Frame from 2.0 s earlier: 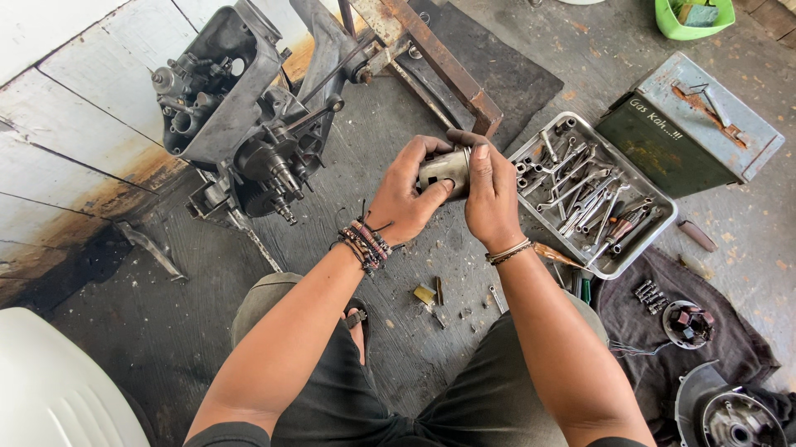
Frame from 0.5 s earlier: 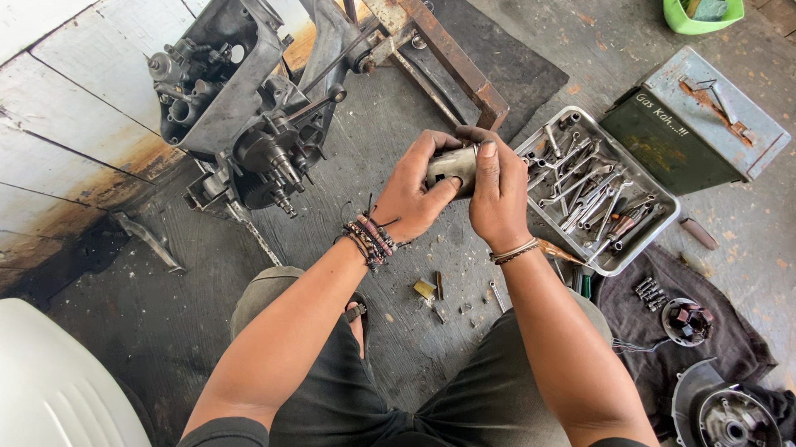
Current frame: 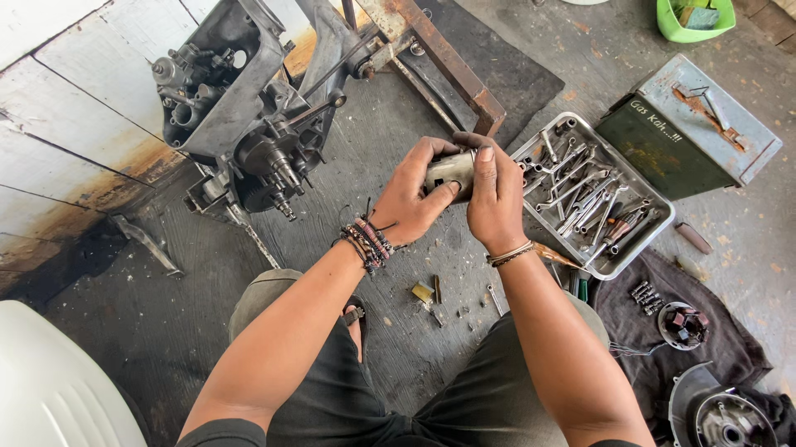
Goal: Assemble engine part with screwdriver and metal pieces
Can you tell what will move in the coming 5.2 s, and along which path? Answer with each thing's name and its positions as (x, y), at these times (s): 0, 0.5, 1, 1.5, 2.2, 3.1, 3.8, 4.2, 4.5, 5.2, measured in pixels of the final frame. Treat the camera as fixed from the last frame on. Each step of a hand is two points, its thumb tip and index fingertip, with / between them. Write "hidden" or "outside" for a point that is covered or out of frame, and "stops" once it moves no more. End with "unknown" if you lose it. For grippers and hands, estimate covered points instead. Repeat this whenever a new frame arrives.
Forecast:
silver metal piston: (450, 175) (451, 175) (450, 175) (450, 177) (447, 179) (473, 168) (445, 158) (454, 169) (477, 160) (545, 255)
left hand: (456, 180)/(458, 146) (454, 178)/(456, 147) (456, 181)/(457, 147) (446, 174)/(454, 150) (439, 183)/(453, 151) (469, 196)/(456, 151) (454, 181)/(442, 132) (470, 171)/(458, 144) (461, 138)/(477, 164) (549, 291)/(555, 228)
right hand: (489, 150)/(455, 135) (489, 149)/(455, 137) (489, 152)/(456, 135) (484, 143)/(449, 138) (482, 145)/(450, 138) (536, 131)/(485, 121) (449, 165)/(460, 124) (475, 153)/(477, 130) (507, 155)/(498, 133) (562, 258)/(561, 209)

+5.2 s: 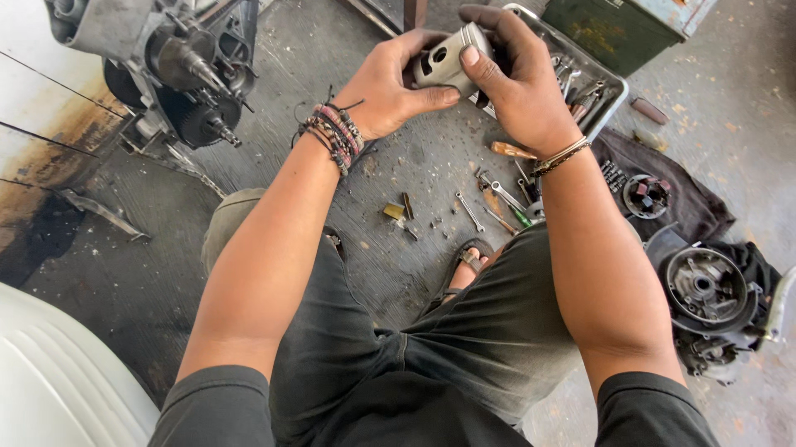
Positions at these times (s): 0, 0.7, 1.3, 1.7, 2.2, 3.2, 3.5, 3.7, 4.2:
silver metal piston: (453, 62) (507, 80) outside outside outside outside outside outside outside
left hand: (462, 98)/(463, 44) (506, 125)/(505, 52) (454, 32)/outside outside (369, 12)/(360, 2) (372, 35)/(368, 22) (372, 40)/(369, 22) (371, 42)/(370, 23) (371, 64)/(367, 40)
right hand: (465, 53)/(462, 14) (507, 106)/(530, 23) (440, 26)/outside outside outside outside outside outside (395, 26)/outside

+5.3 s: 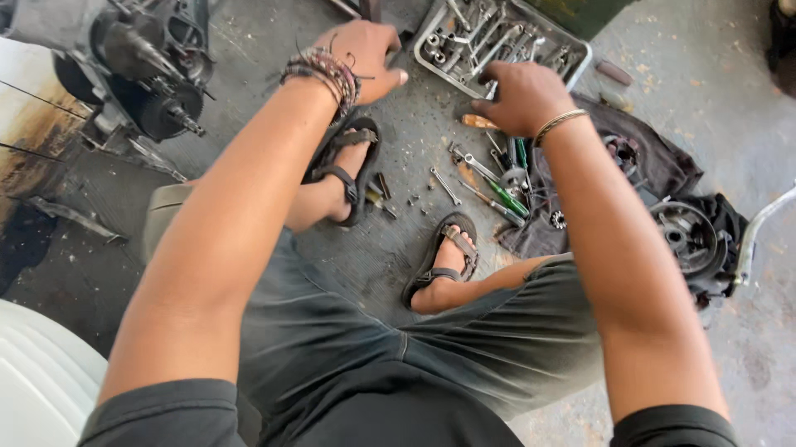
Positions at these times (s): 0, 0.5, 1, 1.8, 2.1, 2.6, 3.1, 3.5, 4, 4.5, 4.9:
dark-handled screwdriver: (495, 205) (495, 205) (484, 202) (418, 154) (387, 163) (354, 164) (354, 168) (360, 172) (365, 168) (360, 164) (360, 162)
left hand: (405, 71)/(393, 43) (404, 176)/(394, 167) (393, 193)/(389, 187) (414, 176)/(411, 179) (392, 189)/(384, 188) (363, 186)/(354, 187) (357, 192)/(348, 185) (362, 196)/(354, 191) (370, 194)/(358, 185) (365, 188)/(355, 181) (366, 185)/(355, 179)
right hand: (471, 104)/(482, 83) (501, 197)/(513, 195) (494, 208)/(495, 209) (405, 173)/(414, 171) (406, 183)/(413, 180) (434, 199)/(439, 196) (407, 209)/(411, 206) (396, 214)/(399, 217) (406, 214)/(410, 209) stops

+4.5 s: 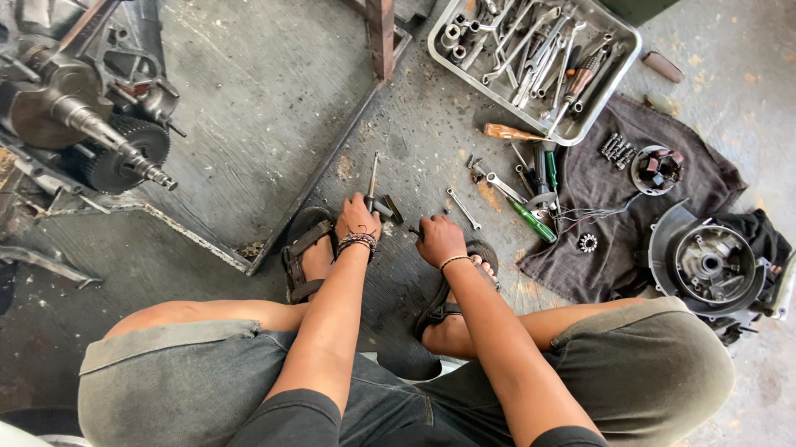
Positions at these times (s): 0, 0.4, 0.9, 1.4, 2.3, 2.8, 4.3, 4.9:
dark-handled screwdriver: (371, 192) (372, 193) (397, 198) (394, 201) (403, 205) (413, 199) (480, 220) (483, 222)
small yellowish metal block: (382, 209) (382, 209) (406, 213) (407, 220) hidden hidden hidden hidden
short dark metal rod: (393, 209) (393, 209) (413, 212) (413, 213) (421, 217) hidden hidden hidden
left hand: (375, 213)/(363, 205) (377, 213)/(363, 204) (401, 217)/(388, 204) (400, 219)/(388, 209) (412, 221)/(400, 211) (421, 211)/(411, 202) (469, 242)/(461, 229) (473, 245)/(464, 228)
right hand: (419, 239)/(425, 233) (420, 238)/(426, 231) (417, 228)/(422, 226) (413, 230)/(421, 228) (417, 230)/(425, 228) (423, 220)/(427, 219) (504, 236)/(508, 237) (499, 235)/(508, 239)

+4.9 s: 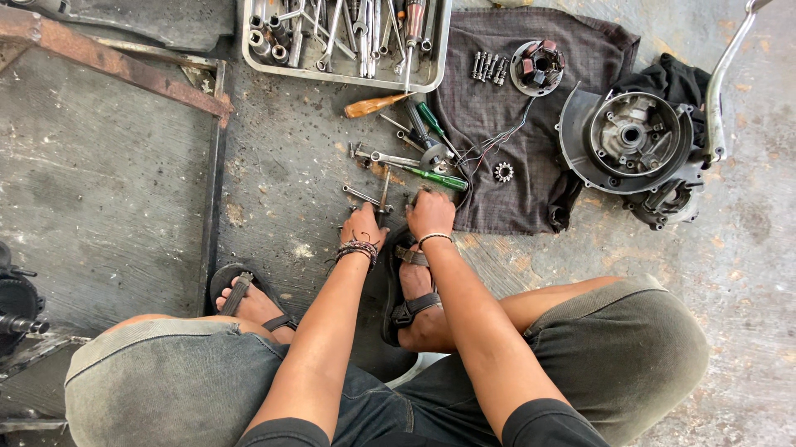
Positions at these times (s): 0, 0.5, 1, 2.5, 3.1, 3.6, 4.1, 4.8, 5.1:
bunch of metal bolts: (490, 68) (490, 68) (490, 68) (491, 69) (480, 85) (475, 85) (473, 93) (451, 114) (412, 135)
left hand: (385, 230)/(371, 217) (383, 227)/(373, 213) (379, 209)/(369, 199) (501, 57)/(479, 59) (470, 67)/(466, 70) (474, 63)/(472, 72) (474, 74)/(475, 77) (450, 80)/(431, 96) (417, 105)/(400, 114)
right hand: (408, 207)/(419, 206) (403, 207)/(414, 208) (395, 199)/(406, 194) (499, 83)/(503, 83) (501, 89)/(498, 84) (485, 86)/(485, 84) (485, 77)/(482, 82) (467, 93)/(462, 98) (423, 112)/(421, 117)

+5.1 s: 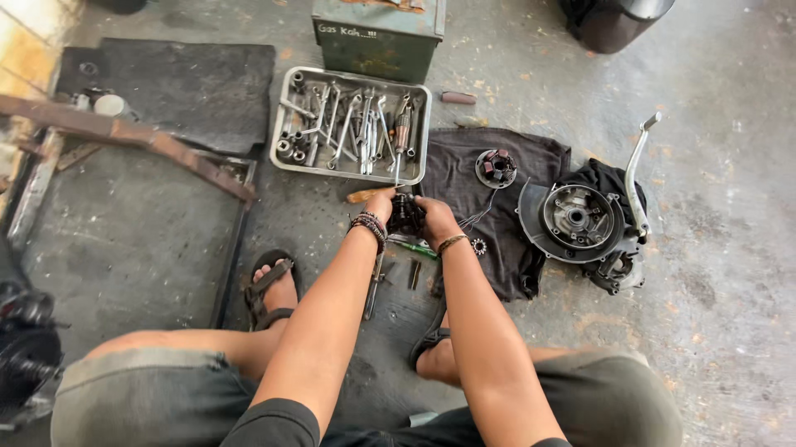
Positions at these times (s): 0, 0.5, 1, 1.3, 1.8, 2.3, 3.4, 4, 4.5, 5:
bunch of metal bolts: (404, 214) (379, 240) (335, 235) (269, 137) outside outside (38, 19) (18, 2) outside outside
left hand: (408, 189)/(394, 198) (387, 231)/(385, 233) (349, 207)/(346, 208) (263, 105)/(281, 107) outside outside (42, 19)/(48, 23) outside/(24, 5) outside (21, 4)/outside
right hand: (413, 196)/(411, 200) (384, 222)/(391, 219) (328, 223)/(340, 218) (255, 124)/(258, 117) outside outside (127, 90)/(128, 91) (113, 79)/(124, 76) outside outside

